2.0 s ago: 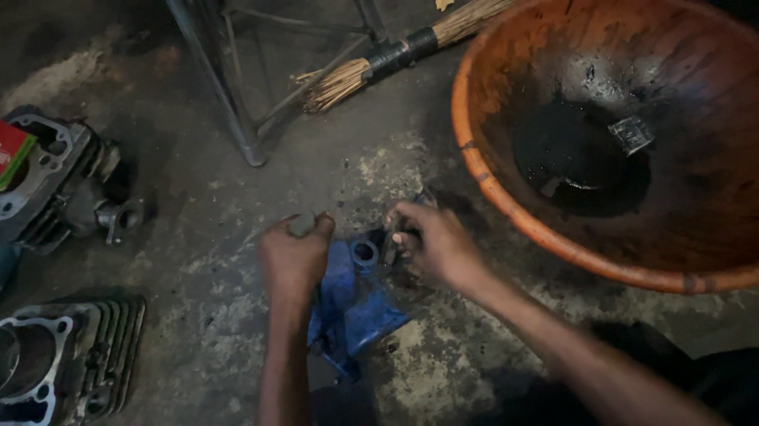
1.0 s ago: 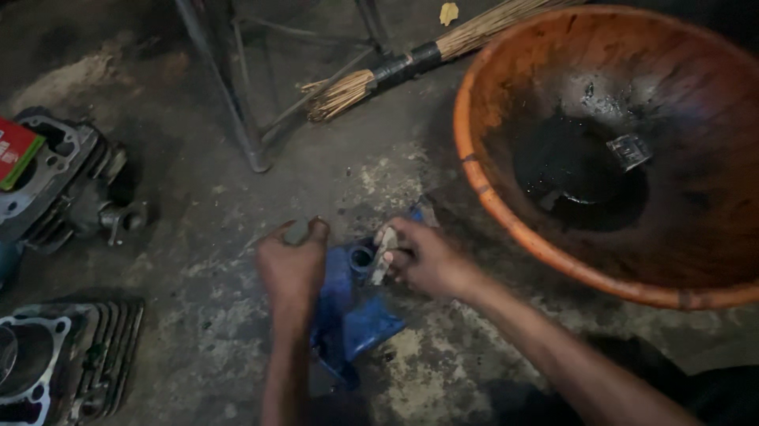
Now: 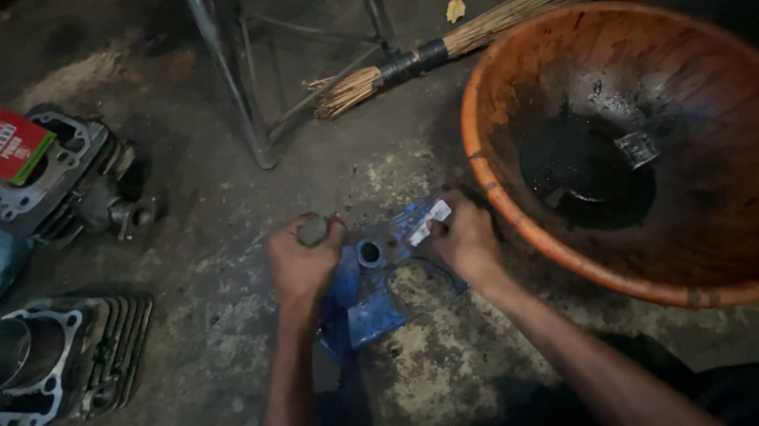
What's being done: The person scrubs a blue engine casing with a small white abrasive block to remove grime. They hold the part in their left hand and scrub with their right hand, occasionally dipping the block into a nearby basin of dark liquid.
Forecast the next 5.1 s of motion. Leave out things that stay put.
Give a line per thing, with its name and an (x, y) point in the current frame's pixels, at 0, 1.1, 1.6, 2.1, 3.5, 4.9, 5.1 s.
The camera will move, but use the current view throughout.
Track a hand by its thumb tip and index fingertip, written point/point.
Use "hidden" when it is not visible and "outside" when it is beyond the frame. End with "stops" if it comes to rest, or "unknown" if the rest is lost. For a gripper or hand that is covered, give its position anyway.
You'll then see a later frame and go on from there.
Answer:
blue engine casing: (362, 284) (365, 283) (365, 284) (364, 285) (373, 285) (384, 287) (387, 291)
small white scrubbing block: (428, 224) (423, 226) (418, 236) (432, 227) (420, 218) (447, 194) (421, 203)
dark grey-green rag: (312, 231) (316, 233) (315, 232) (314, 231) (326, 248) (345, 256) (350, 255)
left hand: (337, 220)/(332, 239) (340, 219)/(333, 233) (340, 218)/(334, 237) (337, 219)/(330, 241) (357, 231)/(339, 251) (379, 235)/(357, 255) (381, 237)/(354, 258)
right hand: (434, 223)/(437, 202) (430, 228)/(430, 205) (423, 237)/(436, 205) (441, 247)/(451, 215) (423, 218)/(432, 205) (451, 201)/(464, 177) (425, 206)/(445, 176)

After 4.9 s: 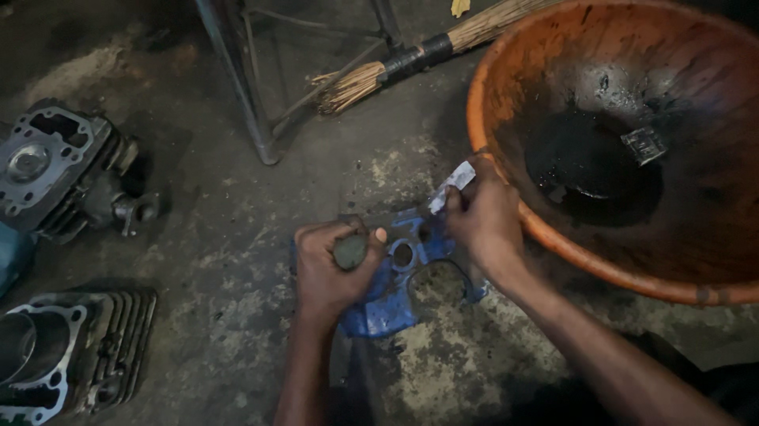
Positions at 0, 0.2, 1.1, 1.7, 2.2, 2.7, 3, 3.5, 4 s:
small white scrubbing block: (452, 188) (425, 197) (434, 200) (419, 207) (435, 195) (437, 197) (425, 197) (421, 203) (413, 201)
dark grey-green rag: (350, 251) (354, 250) (344, 248) (349, 252) (342, 251) (344, 251) (340, 251) (337, 247) (331, 242)
left hand: (384, 229)/(361, 250) (386, 231)/(359, 252) (375, 234)/(363, 243) (377, 244)/(369, 243) (367, 248)/(363, 251) (372, 245)/(356, 255) (367, 247)/(358, 248) (365, 241)/(356, 247) (357, 241)/(362, 234)
right hand: (456, 194)/(469, 170) (430, 200)/(449, 170) (431, 202)/(438, 197) (419, 212)/(425, 203) (433, 199)/(436, 186) (436, 200)/(446, 187) (424, 201)/(435, 186) (421, 208)/(428, 193) (417, 212)/(426, 184)

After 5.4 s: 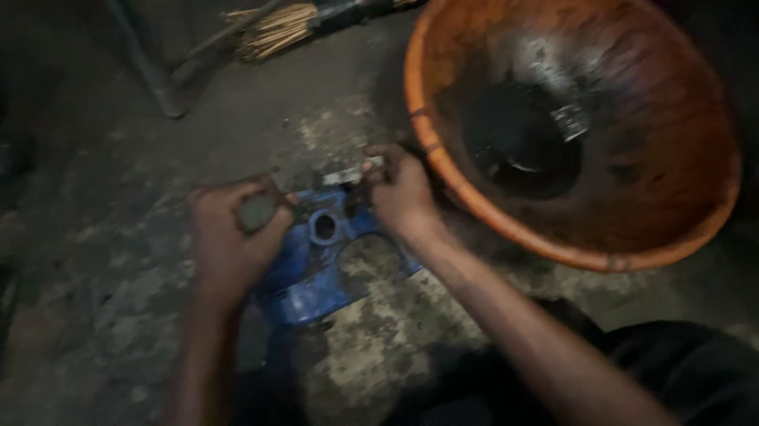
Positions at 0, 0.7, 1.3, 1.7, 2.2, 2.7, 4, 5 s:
small white scrubbing block: (352, 173) (359, 173) (360, 163) (368, 163) (335, 178) (369, 162) (303, 177) (281, 199)
dark grey-green rag: (256, 212) (265, 213) (264, 209) (260, 218) (263, 221) (263, 223) (243, 170) (236, 181)
left hand: (290, 203)/(277, 208) (297, 201)/(282, 223) (299, 200)/(281, 217) (287, 210)/(274, 229) (296, 215)/(285, 216) (293, 215)/(275, 227) (160, 149)/(207, 127) (196, 188)/(193, 180)
right hand: (368, 162)/(367, 151) (371, 164)/(374, 146) (372, 165)/(386, 139) (376, 153)/(381, 150) (347, 174)/(359, 172) (374, 152)/(380, 142) (322, 192)/(327, 187) (290, 230)/(275, 224)

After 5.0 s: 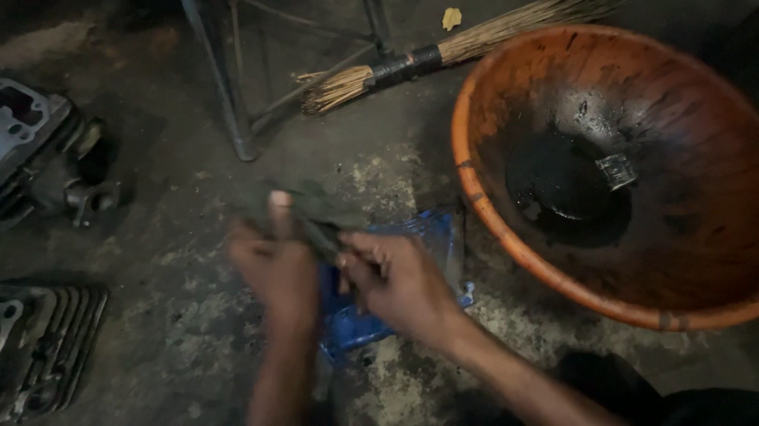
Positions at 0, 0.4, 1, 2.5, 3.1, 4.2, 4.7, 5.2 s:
blue engine casing: (362, 296) (362, 296) (362, 296) (388, 277) (390, 278) (389, 276) (390, 278) (372, 275)
small white scrubbing block: (336, 232) (349, 204) (361, 213) hidden hidden hidden hidden (418, 224)
dark grey-green rag: (296, 213) (290, 203) (138, 225) (327, 217) (328, 220) (326, 218) (326, 219) (305, 219)
left hand: (264, 218)/(262, 211) (279, 184)/(281, 194) (121, 194)/(102, 178) (345, 199)/(330, 197) (345, 203)/(331, 202) (344, 203)/(333, 203) (344, 202)/(331, 201) (328, 201)/(308, 201)
right hand: (341, 260)/(329, 254) (366, 230)/(355, 222) (397, 235)/(398, 233) (397, 221)/(398, 213) (399, 224)/(399, 215) (397, 226)/(395, 220) (422, 226)/(415, 215) (425, 221)/(431, 214)

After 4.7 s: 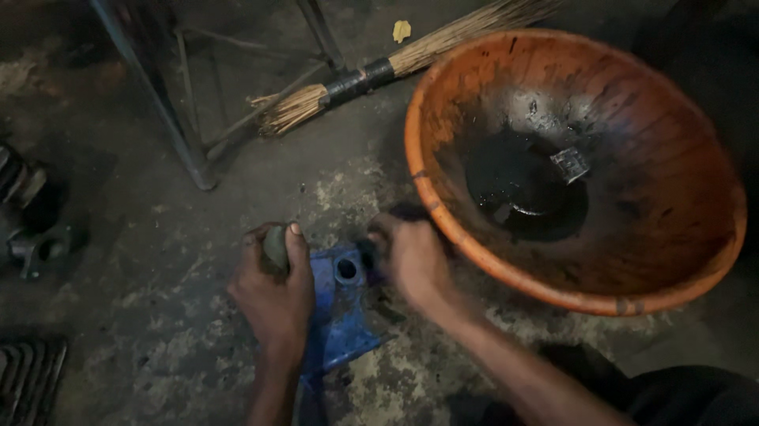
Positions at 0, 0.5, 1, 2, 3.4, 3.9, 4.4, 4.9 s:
blue engine casing: (338, 301) (323, 299) (321, 300) stops
small white scrubbing block: hidden (379, 238) (360, 244) (357, 249) (377, 244) (376, 245) (364, 250) (353, 240)
dark grey-green rag: (275, 246) (256, 248) (263, 248) stops
left hand: (291, 227)/(279, 228) (276, 228)/(258, 229) (286, 231)/(268, 235) (287, 231)/(269, 233) (287, 231)/(271, 231) (290, 230)/(277, 231) stops
right hand: (379, 241)/(371, 231) (385, 235)/(391, 227) (372, 238)/(363, 224) (370, 248)/(363, 227) (376, 247)/(380, 231) (372, 249)/(386, 239) (358, 252)/(359, 248) (372, 266)/(351, 258)

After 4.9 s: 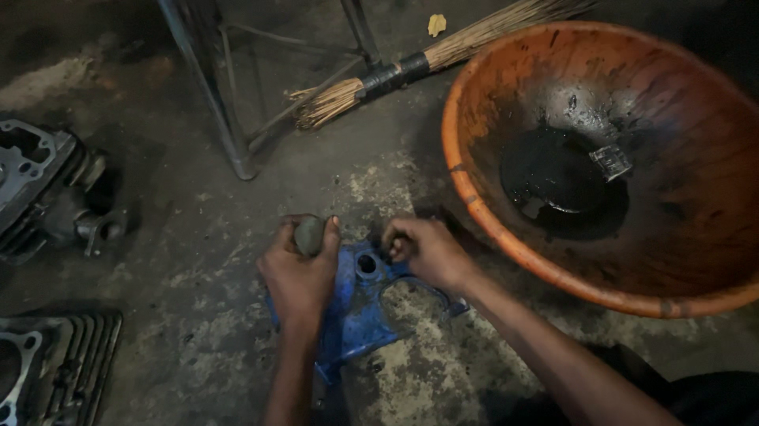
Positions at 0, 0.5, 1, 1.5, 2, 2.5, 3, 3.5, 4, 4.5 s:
blue engine casing: (357, 293) (332, 291) stops
small white scrubbing block: (385, 233) (374, 223) (363, 213) stops
dark grey-green rag: (308, 235) (411, 217) (318, 223) (422, 202) (372, 220) (315, 242) (229, 234) (227, 234) (251, 221) (281, 234)
left hand: (332, 223)/(317, 225) (426, 223)/(395, 183) (304, 216)/(308, 188) (342, 225)/(435, 221) (371, 237)/(425, 219) (273, 223)/(287, 224) (248, 215)/(228, 213) (243, 214)/(228, 216) (261, 210)/(254, 207) (298, 221)/(272, 224)
right hand: (405, 259)/(385, 250) (434, 194)/(388, 203) (347, 259)/(326, 226) (434, 168)/(435, 200) (389, 215)/(384, 197) (310, 306)/(309, 251) (476, 135)/(448, 143) (474, 177)/(465, 167) (433, 203)/(423, 185) (374, 206)/(369, 198)

